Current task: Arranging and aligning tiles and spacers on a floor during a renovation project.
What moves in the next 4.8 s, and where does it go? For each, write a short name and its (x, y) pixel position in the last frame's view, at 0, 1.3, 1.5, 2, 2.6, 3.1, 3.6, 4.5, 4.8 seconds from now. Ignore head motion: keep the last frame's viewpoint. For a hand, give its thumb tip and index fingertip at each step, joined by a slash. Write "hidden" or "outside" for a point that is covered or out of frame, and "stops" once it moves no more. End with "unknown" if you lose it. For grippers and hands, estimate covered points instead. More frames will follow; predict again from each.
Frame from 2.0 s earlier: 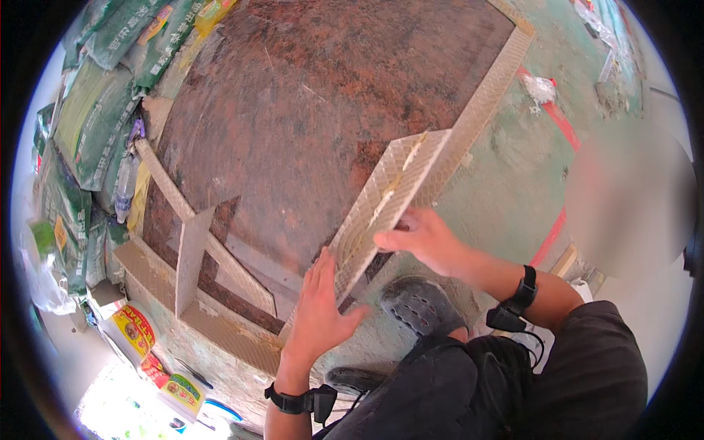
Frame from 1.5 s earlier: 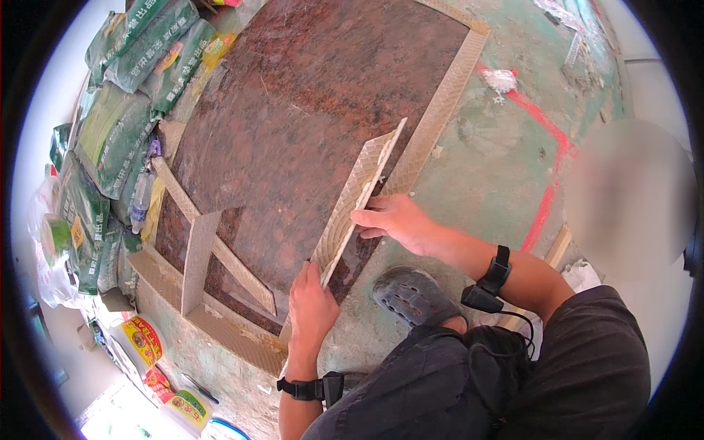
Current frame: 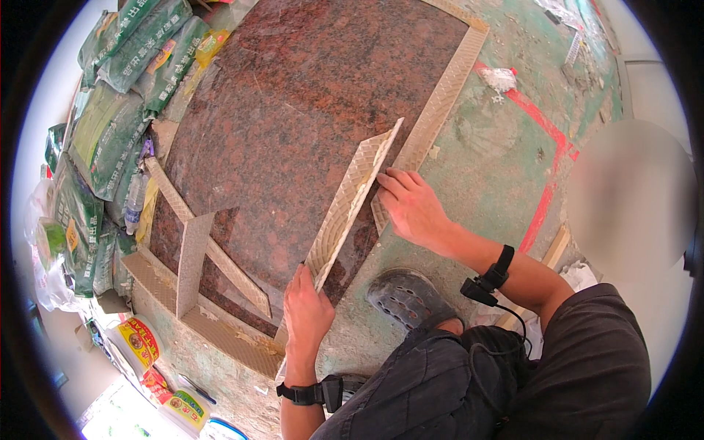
L-shaped glued beige tile piece: (329, 242) (334, 232) (334, 231) (330, 234) (332, 246) (329, 257) (310, 291) (317, 276) (316, 267)
left hand: (317, 292)/(304, 265) (319, 293)/(306, 267) (318, 293)/(306, 268) (318, 294)/(307, 269) (319, 295)/(311, 272) (333, 285)/(318, 263) (330, 288)/(348, 275) (324, 271)/(317, 261) (333, 260)/(322, 253)
right hand: (390, 206)/(386, 192) (388, 213)/(384, 205) (389, 214)/(383, 206) (354, 236)/(343, 222) (345, 240)/(340, 230) (361, 223)/(348, 219) (320, 274)/(302, 258) (310, 259)/(308, 252) (311, 253)/(306, 246)

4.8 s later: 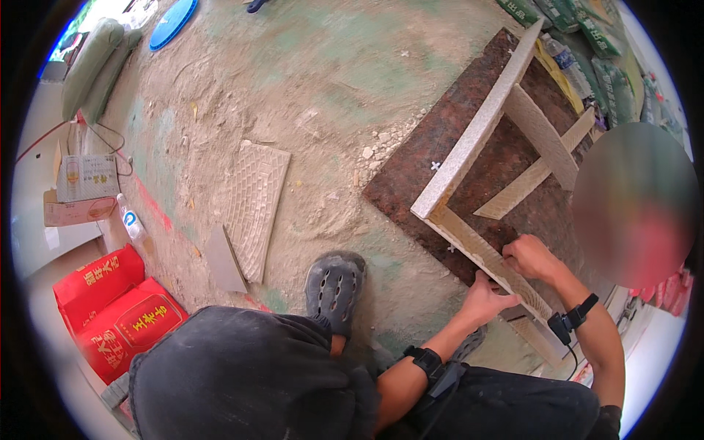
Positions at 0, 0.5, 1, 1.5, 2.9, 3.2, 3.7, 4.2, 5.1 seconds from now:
L-shaped glued beige tile piece: (486, 257) (488, 256) (488, 256) (488, 256) (487, 256) (487, 257) (488, 255) (489, 255) (497, 285)
left hand: (515, 297)/(494, 264) (518, 296)/(497, 270) (517, 298)/(496, 264) (515, 299)/(495, 266) (515, 296)/(495, 266) (519, 295)/(497, 272) (520, 296)/(498, 270) (520, 296)/(497, 271) (489, 287)/(482, 265)
right hand: (508, 265)/(511, 259) (509, 265)/(512, 260) (510, 264)/(512, 258) (510, 265)/(512, 258) (510, 264)/(511, 257) (509, 265)/(510, 258) (510, 264)/(512, 257) (511, 264)/(512, 258) (496, 254)/(497, 253)

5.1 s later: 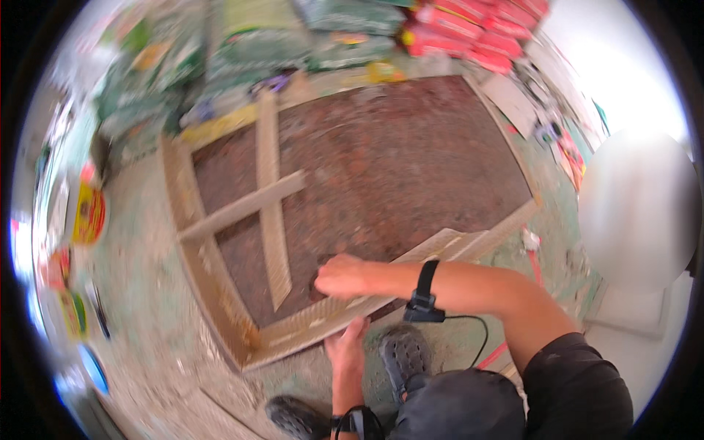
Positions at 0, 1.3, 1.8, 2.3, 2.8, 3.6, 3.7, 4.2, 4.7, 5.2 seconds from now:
L-shaped glued beige tile piece: (368, 299) (386, 289) (393, 282) (394, 284) (396, 283) (393, 287) (392, 288) (395, 285) stops
left hand: (356, 317)/(343, 304) (363, 344)/(348, 293) (381, 332)/(368, 274) (377, 329)/(373, 283) (371, 325)/(376, 284) (364, 322)/(371, 289) (363, 322)/(371, 289) (364, 319)/(371, 287) stops
right hand: (336, 291)/(338, 286) (393, 330)/(373, 329) (380, 306)/(364, 295) (376, 312)/(359, 302) (379, 313)/(362, 300) (374, 316)/(358, 305) (373, 317)/(357, 307) (375, 312)/(360, 302) (374, 312)/(358, 304) (393, 300)/(373, 296)

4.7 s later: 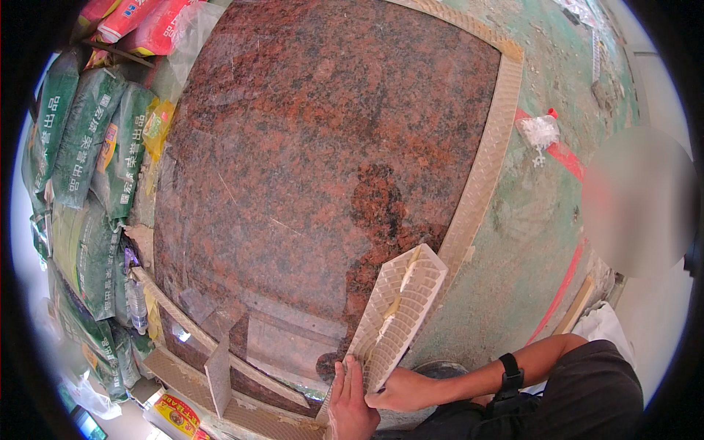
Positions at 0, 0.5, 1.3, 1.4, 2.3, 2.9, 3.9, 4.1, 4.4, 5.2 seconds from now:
L-shaped glued beige tile piece: (384, 329) (383, 329) (382, 329) (383, 329) (382, 328) (387, 325) (387, 327) (388, 331) (373, 351) (382, 313)
left hand: (368, 393)/(355, 363) (372, 393)/(351, 360) (362, 401)/(351, 360) (362, 401)/(351, 360) (363, 400)/(353, 363) (364, 401)/(352, 366) (365, 402)/(351, 367) (368, 395)/(357, 364) (368, 397)/(360, 363) (340, 424)/(326, 427)
right hand: (365, 399)/(356, 380) (367, 398)/(360, 374) (413, 324)/(406, 292) (413, 325)/(405, 292) (410, 330)/(405, 295) (412, 338)/(407, 304) (413, 340)/(407, 306) (417, 335)/(413, 294) (430, 303)/(429, 280) (448, 210)/(431, 204)

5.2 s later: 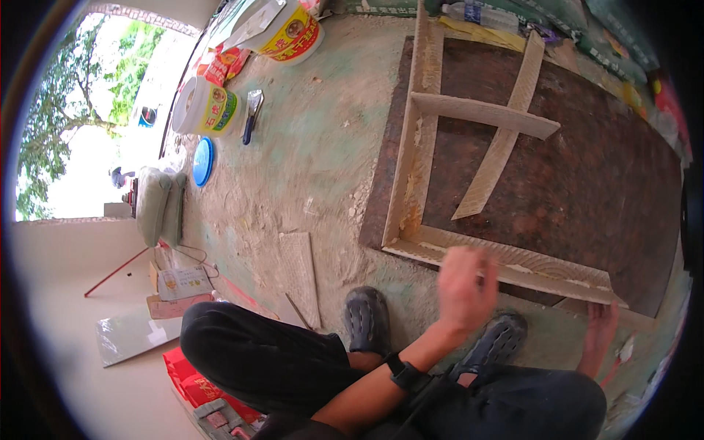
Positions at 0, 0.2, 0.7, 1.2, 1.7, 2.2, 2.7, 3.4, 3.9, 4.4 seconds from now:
L-shaped glued beige tile piece: (504, 269) (509, 262) (508, 256) (512, 253) (514, 250) (518, 245) (518, 246) (491, 261) (473, 259) (470, 259)
left hand: (497, 270)/(492, 254) (422, 253)/(413, 251) (404, 249)/(391, 239) (396, 242)/(395, 237) (424, 248)/(415, 243) (426, 247)/(415, 240) (426, 247)/(414, 241) (469, 268)/(458, 260) (490, 274)/(472, 262) (489, 274)/(472, 258)
right hand: (615, 302)/(608, 292) (617, 299)/(610, 289) (626, 292)/(617, 283) (629, 291)/(621, 282) (631, 287)/(619, 280) (632, 287)/(619, 283) (633, 287)/(618, 284) (572, 253)/(574, 250) (481, 241)/(480, 235) (484, 240)/(480, 237)

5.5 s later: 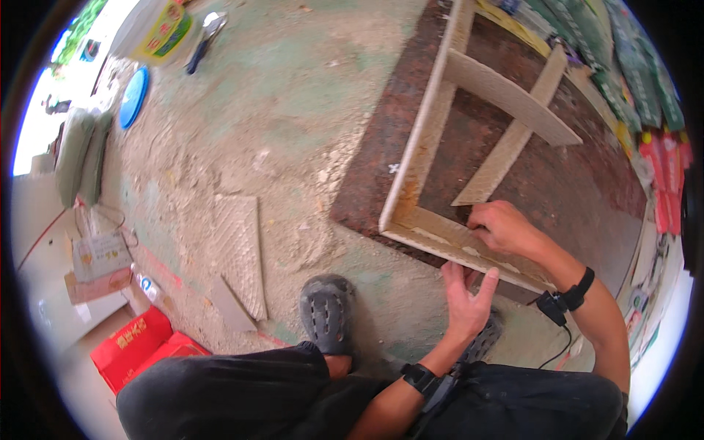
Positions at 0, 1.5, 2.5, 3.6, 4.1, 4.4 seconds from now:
L-shaped glued beige tile piece: (468, 249) (478, 246) (507, 275) (484, 259) stops
left hand: (492, 270)/(469, 248) (501, 271)/(473, 245) (446, 265)/(447, 251) (477, 269)/(461, 250) (482, 275)/(462, 252) (482, 274)/(462, 252)
right hand: (477, 234)/(474, 226) (484, 232)/(478, 225) (592, 310)/(590, 307) (524, 220)/(521, 210) (450, 170)/(440, 162) (448, 168)/(442, 161)

